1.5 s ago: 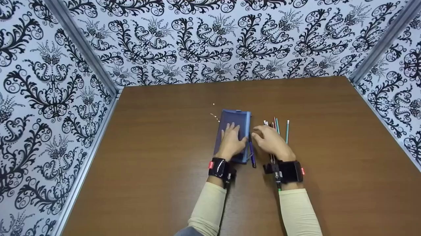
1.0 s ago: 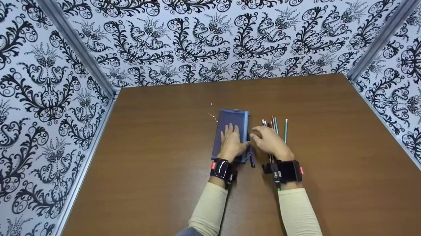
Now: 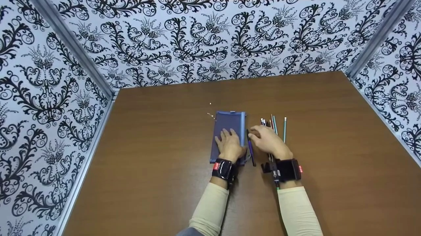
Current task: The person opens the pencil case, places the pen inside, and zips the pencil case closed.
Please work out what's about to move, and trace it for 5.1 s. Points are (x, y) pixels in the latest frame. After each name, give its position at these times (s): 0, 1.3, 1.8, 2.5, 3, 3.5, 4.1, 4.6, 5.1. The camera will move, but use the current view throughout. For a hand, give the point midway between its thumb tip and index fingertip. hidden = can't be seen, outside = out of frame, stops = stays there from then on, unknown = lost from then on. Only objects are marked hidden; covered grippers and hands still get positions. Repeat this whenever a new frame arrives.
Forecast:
left hand: (240, 139) (236, 137) (237, 138) (241, 138) (240, 135) (239, 133) (238, 128) stops
right hand: (252, 134) (253, 133) (245, 133) (243, 136) (244, 137) (248, 133) (258, 140) (260, 146) (258, 146)

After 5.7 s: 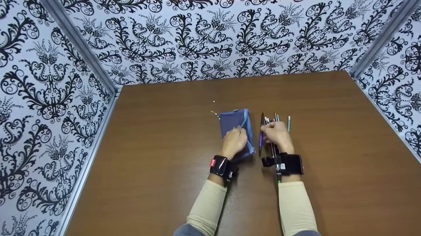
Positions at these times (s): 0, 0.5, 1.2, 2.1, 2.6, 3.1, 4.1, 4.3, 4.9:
purple pen with dark cap: (261, 134) (261, 128) (259, 127) (255, 127) (252, 127) (250, 128) (249, 128) (249, 128) hidden
right hand: (263, 130) (264, 127) (262, 125) (258, 126) (254, 128) (252, 128) stops

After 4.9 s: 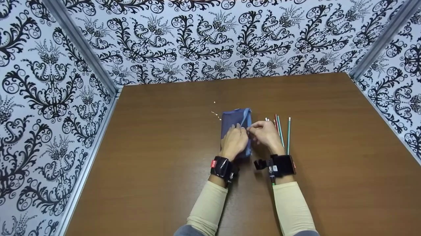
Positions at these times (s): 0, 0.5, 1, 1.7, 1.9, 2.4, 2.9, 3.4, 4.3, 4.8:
right hand: (250, 131) (251, 130) (264, 128) (270, 133) (270, 135) (269, 140) (269, 143) (266, 142) stops

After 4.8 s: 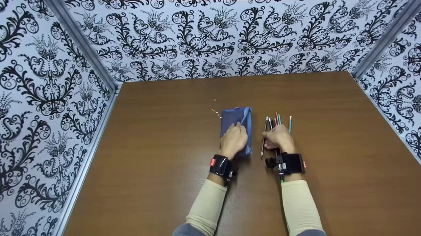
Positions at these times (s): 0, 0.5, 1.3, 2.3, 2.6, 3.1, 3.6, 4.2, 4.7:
black pencil with white eraser: (264, 138) (265, 135) (268, 126) (271, 117) (271, 116) (271, 115) (271, 115) (267, 116) (267, 116)
right hand: (266, 138) (267, 136) (269, 129) (271, 120) (271, 120) (272, 119) (270, 119) stops

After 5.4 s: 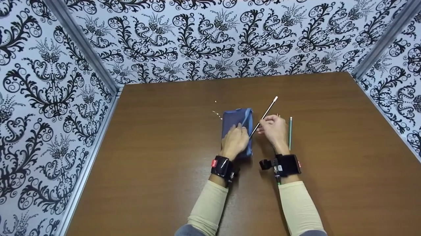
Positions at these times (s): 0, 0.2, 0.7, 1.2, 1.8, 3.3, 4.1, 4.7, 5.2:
black pencil with white eraser: (262, 119) (260, 119) (256, 121) (253, 122) (251, 124) (249, 129) stops
right hand: (263, 123) (260, 124) (256, 126) (254, 127) (252, 129) (251, 133) stops

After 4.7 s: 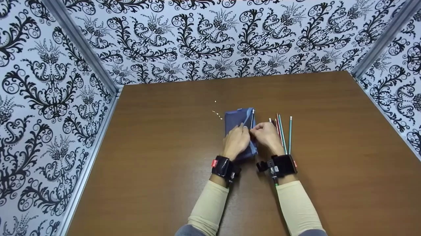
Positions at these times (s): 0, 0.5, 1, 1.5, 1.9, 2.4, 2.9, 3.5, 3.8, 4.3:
black pencil with white eraser: (251, 130) (250, 130) (249, 131) (238, 131) stops
right hand: (254, 133) (253, 134) (253, 133) (253, 132) (253, 130) (259, 128) (265, 128) (273, 128) (274, 129) (276, 132)

